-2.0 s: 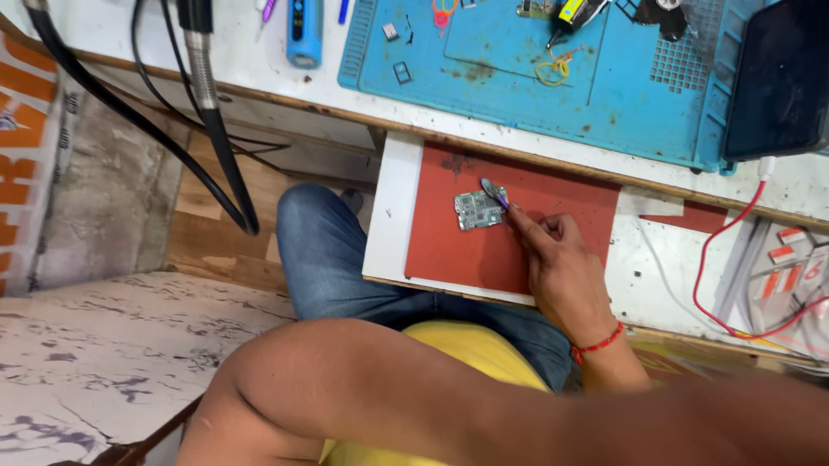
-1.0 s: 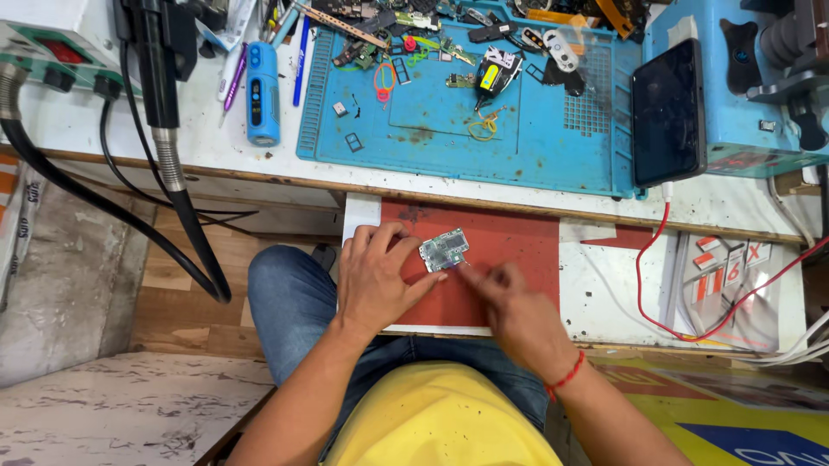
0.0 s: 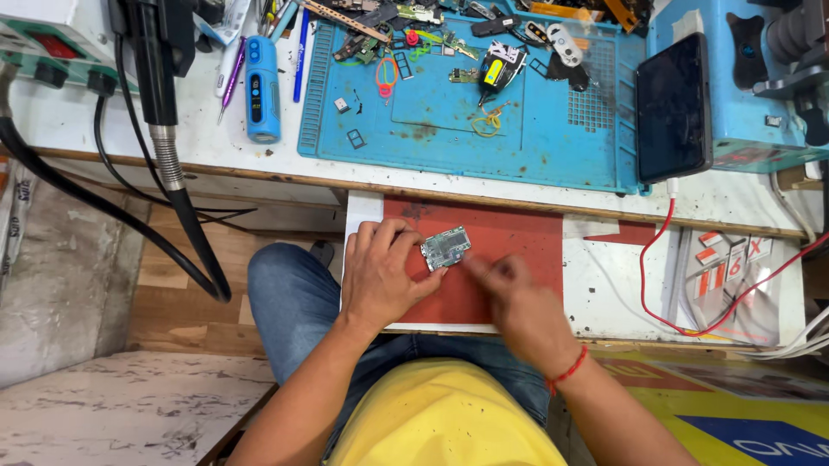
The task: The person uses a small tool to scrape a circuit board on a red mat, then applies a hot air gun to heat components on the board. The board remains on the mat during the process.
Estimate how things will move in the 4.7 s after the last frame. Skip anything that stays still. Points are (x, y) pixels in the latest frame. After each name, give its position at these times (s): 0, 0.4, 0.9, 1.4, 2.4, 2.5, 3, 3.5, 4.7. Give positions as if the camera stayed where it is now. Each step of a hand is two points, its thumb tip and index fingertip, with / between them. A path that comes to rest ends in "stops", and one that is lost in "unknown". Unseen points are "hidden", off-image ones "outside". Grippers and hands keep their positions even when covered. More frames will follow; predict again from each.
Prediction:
purple toothbrush: (460, 258) (448, 269) (441, 268) (459, 262) (478, 242) (452, 273) (445, 268) (459, 261) (461, 243)

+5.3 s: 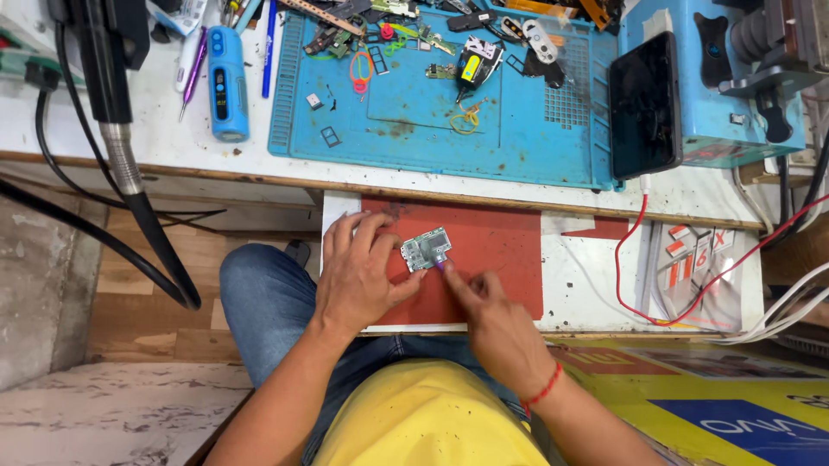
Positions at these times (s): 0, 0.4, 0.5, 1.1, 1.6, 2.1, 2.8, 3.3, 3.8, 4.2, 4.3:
purple toothbrush: (440, 260) (451, 245) (430, 274) (450, 240) (450, 243) (435, 253) (433, 243) (439, 241) (444, 239) (429, 266) (454, 237)
left hand: (418, 274)/(394, 243) (417, 277)/(396, 244) (418, 276)/(397, 244) (421, 274)/(398, 244) (420, 275)/(399, 246) (426, 266)/(406, 232) (497, 371)/(492, 325) (518, 436)/(520, 377) (420, 272)/(404, 235) stops
right hand: (479, 301)/(450, 256) (485, 298)/(455, 260) (482, 299)/(452, 262) (482, 292)/(450, 255) (481, 288)/(453, 253) (485, 286)/(454, 253) (471, 278)/(446, 246) (467, 281)/(444, 248) (478, 286)/(448, 252) stops

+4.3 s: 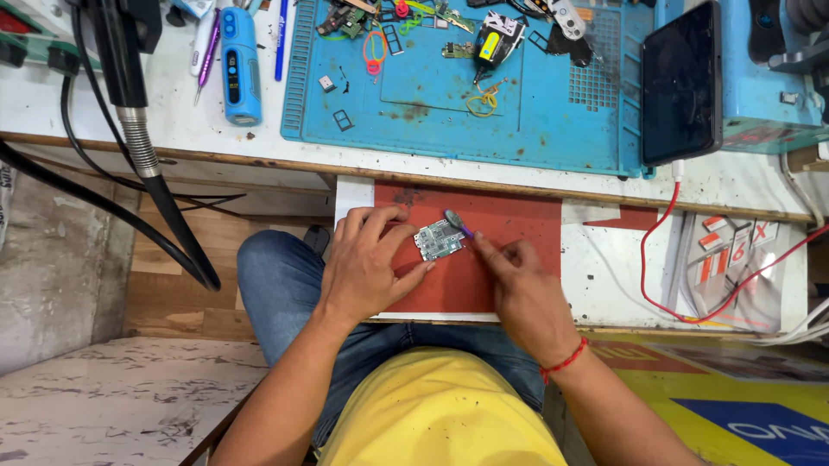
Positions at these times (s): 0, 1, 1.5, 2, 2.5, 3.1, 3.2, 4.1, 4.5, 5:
purple toothbrush: (466, 232) (464, 244) (463, 241) (464, 250) (456, 252) (465, 238) (459, 249) (467, 234) (445, 263) (464, 244)

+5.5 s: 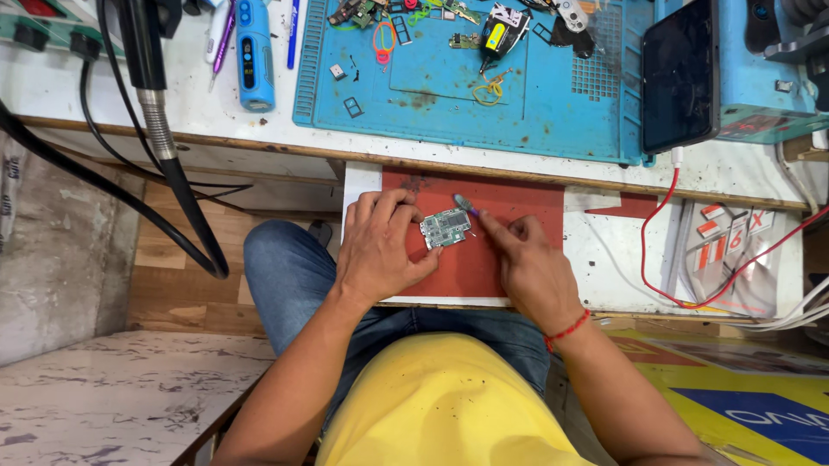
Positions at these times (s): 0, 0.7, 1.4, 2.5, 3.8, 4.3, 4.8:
purple toothbrush: (473, 212) (465, 213) (460, 217) (461, 230) (456, 230) (456, 228) (445, 234)

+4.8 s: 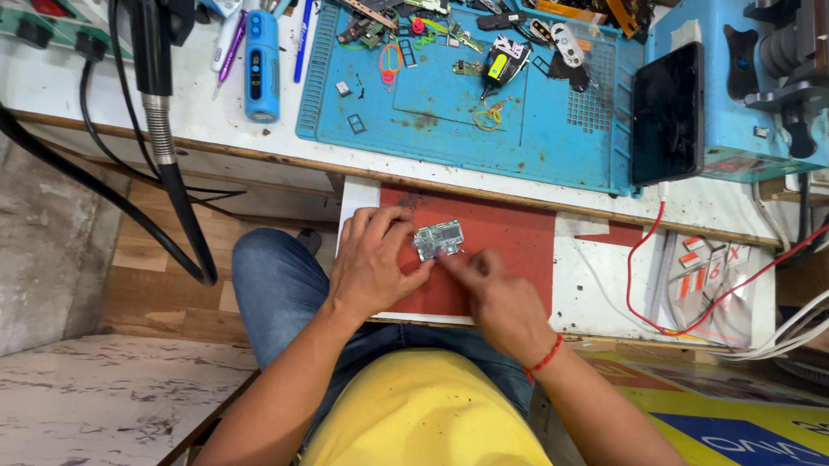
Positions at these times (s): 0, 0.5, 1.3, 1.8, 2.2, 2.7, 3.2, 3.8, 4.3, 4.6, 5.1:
purple toothbrush: (439, 254) (438, 254) (532, 253) (542, 250) stops
black hot air gun with hose: (152, 45) (152, 45) (97, 30) (473, 258) (357, 287) (367, 282) (349, 269) (358, 292) (364, 294) (364, 297) (358, 281)
left hand: (426, 265)/(411, 230) (425, 264)/(410, 229) (165, 44)/(135, 16) (433, 350)/(402, 338) (385, 281)/(396, 267) (385, 263)/(392, 250) (378, 257)/(380, 244) (383, 278)/(383, 261) (389, 281)/(388, 266) (381, 275)/(379, 260) (374, 270)/(375, 256)
right hand: (483, 279)/(453, 246) (482, 280)/(453, 244) (536, 266)/(558, 234) (481, 262)/(494, 240) (471, 282)/(489, 237) (461, 260)/(459, 221) (462, 260)/(444, 225) (459, 261)/(445, 233) (459, 263)/(441, 235) (458, 261)/(447, 233) (460, 258)/(446, 229)

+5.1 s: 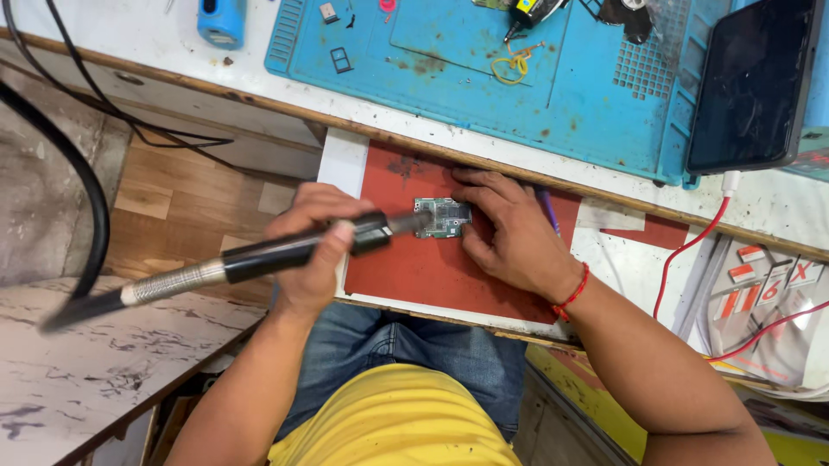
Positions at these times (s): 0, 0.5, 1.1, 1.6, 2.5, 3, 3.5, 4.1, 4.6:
black hot air gun with hose: (321, 243) (310, 247) (324, 241) (344, 260) (350, 272) (344, 270) (332, 254) (344, 258) (339, 265)
left hand: (353, 232)/(358, 215) (350, 238)/(356, 225) (357, 234)/(362, 218) (376, 249)/(375, 225) (382, 257)/(381, 236) (380, 251)/(382, 233) (376, 247)/(374, 228) (383, 251)/(378, 228) (380, 256)/(375, 235)

